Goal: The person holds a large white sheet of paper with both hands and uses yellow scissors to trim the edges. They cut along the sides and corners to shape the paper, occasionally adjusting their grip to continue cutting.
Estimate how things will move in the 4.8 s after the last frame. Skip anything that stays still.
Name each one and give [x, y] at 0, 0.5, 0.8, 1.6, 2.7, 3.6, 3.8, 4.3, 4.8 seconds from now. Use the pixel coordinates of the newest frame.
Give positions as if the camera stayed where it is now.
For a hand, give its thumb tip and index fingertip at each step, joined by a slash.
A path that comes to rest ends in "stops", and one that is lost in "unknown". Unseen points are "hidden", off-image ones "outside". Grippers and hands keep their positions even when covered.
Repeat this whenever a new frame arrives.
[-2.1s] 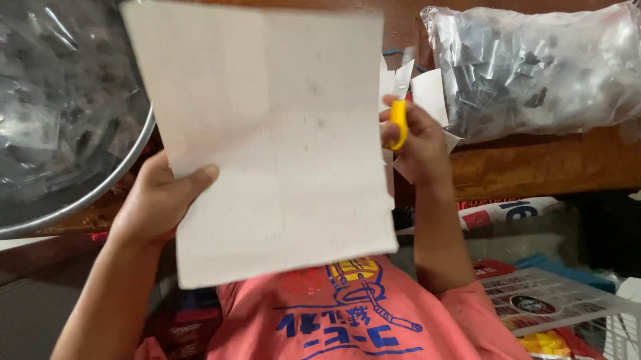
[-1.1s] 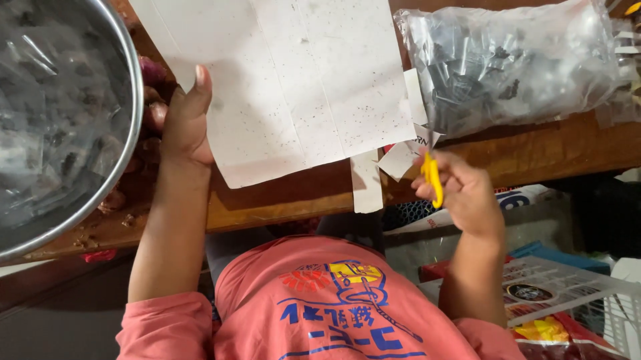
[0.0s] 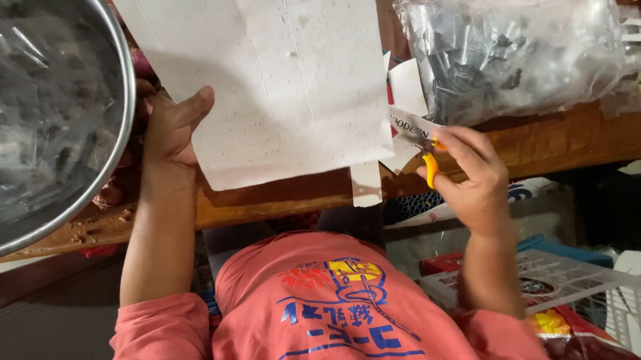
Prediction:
large white paper sheet: [275, 70] [274, 74] [270, 73] [258, 67] [269, 67] stops
yellow-handled scissors: [427, 155] [422, 153] [448, 139] [407, 136] [391, 179] stops
left hand: [202, 85]/[193, 64] [207, 94]/[192, 62] [204, 96]/[184, 63] [193, 85]/[182, 55] [208, 88]/[196, 64] stops
right hand: [420, 166]/[436, 130] [438, 142]/[422, 141] [428, 166]/[448, 121] [396, 165]/[407, 130] [385, 208]/[387, 171] [389, 200]/[389, 165] [388, 200]/[390, 165] stops

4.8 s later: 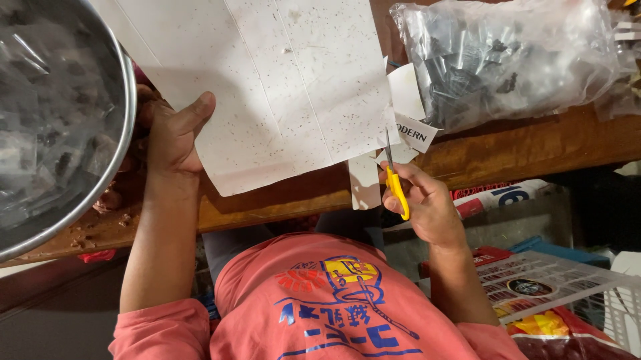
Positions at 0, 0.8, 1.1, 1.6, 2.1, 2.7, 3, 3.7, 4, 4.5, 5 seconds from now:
large white paper sheet: [265, 70] [265, 71] [264, 72] [252, 72] [246, 73] [256, 70] [252, 69] [240, 62] [248, 66] [255, 69] [258, 72]
yellow-handled scissors: [393, 178] [389, 178] [389, 177] [391, 181] [391, 181] [373, 191] [388, 168] [401, 176] stops
left hand: [200, 90]/[193, 69] [200, 91]/[188, 67] [202, 93]/[188, 68] [200, 103]/[187, 76] [198, 130]/[175, 99] [198, 107]/[181, 75] [199, 109]/[189, 90] [190, 92]/[184, 78] [200, 94]/[185, 72] [202, 98]/[189, 72] [203, 100]/[188, 74]
right hand: [383, 206]/[389, 169] [380, 206]/[387, 171] [381, 203]/[385, 169] [384, 181]/[400, 168] [381, 209]/[392, 173] [374, 189]/[381, 178] [389, 172]/[405, 158] [388, 205]/[402, 166] stops

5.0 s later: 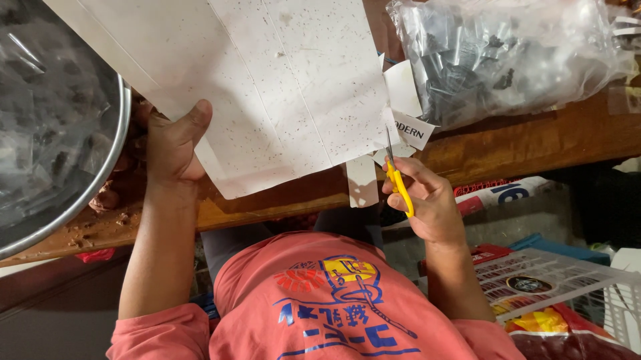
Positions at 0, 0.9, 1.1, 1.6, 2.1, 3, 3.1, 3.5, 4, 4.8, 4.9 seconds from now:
large white paper sheet: [252, 70] [256, 80] [256, 79] [257, 85] [255, 87] [252, 89] [249, 88] [263, 98] [256, 96] [251, 102] [252, 101]
yellow-handled scissors: [395, 174] [388, 177] [386, 176] [387, 177] [385, 175] [381, 171] [380, 171] [383, 168] [383, 170] [379, 144] [379, 144]
left hand: [198, 98]/[183, 72] [200, 98]/[190, 72] [199, 99]/[191, 74] [203, 118]/[191, 93] [202, 120]/[198, 110] [200, 109]/[183, 76] [204, 112]/[183, 74] [210, 130]/[191, 98] [213, 142]/[199, 115] [230, 147]/[210, 111] [233, 149]/[211, 111]
right hand: [388, 204]/[396, 165] [377, 202]/[381, 170] [377, 200]/[384, 173] [373, 200]/[381, 173] [372, 198]/[378, 172] [369, 196]/[378, 166] [367, 196]/[373, 163] [370, 193]/[378, 156] [369, 192]/[374, 157] [364, 195]/[370, 161] [357, 198]/[365, 159]

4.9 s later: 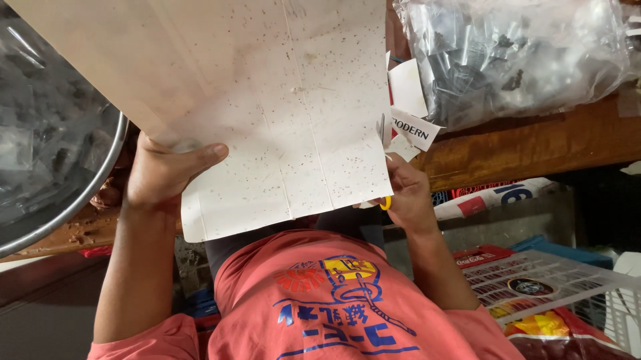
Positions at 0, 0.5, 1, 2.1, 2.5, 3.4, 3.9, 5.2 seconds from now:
large white paper sheet: [255, 100] [255, 106] [256, 109] [252, 116] [255, 116] [254, 126] [249, 125] [265, 162]
yellow-handled scissors: [384, 145] [381, 139] [381, 136] [371, 123] [370, 113] [365, 104] [362, 99] [367, 95]
left hand: [236, 149]/[214, 110] [234, 154]/[216, 121] [236, 161]/[218, 125] [226, 175]/[211, 145] [225, 170]/[212, 141] [220, 181]/[208, 153] [220, 179]/[205, 151] [235, 214]/[227, 191]
right hand: [361, 200]/[369, 160] [370, 189]/[375, 149] [363, 185]/[370, 148] [358, 177]/[362, 148] [357, 165]/[360, 138] [347, 154]/[352, 122] [348, 151]/[350, 127] [347, 145]/[351, 115]

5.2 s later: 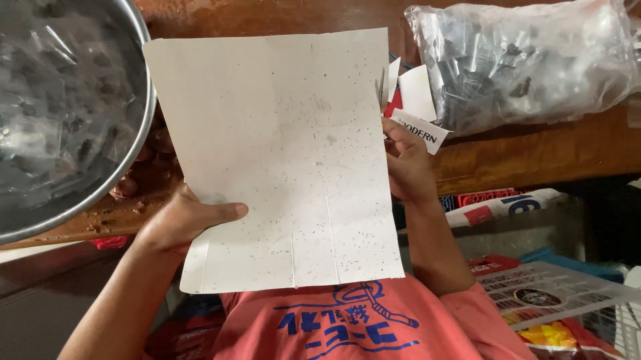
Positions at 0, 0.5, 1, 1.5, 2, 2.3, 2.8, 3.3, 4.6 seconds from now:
large white paper sheet: [280, 160] [281, 161] [286, 167] [287, 174] [266, 121] [285, 121] [239, 245] [211, 267] [270, 100]
yellow-handled scissors: [381, 98] [379, 89] [379, 94] [378, 103] hidden hidden hidden [369, 126] [402, 63]
left hand: [250, 209]/[243, 187] [257, 207]/[245, 189] [256, 208]/[237, 193] [258, 210]/[244, 195] [205, 132]/[200, 108] [164, 122]/[173, 102] [56, 244]/[85, 221] [50, 294]/[74, 267] [228, 114]/[170, 67]
right hand: [360, 146]/[364, 117] [359, 130]/[362, 109] [362, 121]/[360, 106] [365, 120]/[361, 106] [403, 108]/[399, 106] [407, 120]/[408, 116] [370, 149]/[374, 139] [359, 144]/[366, 124] [417, 76]/[408, 80]

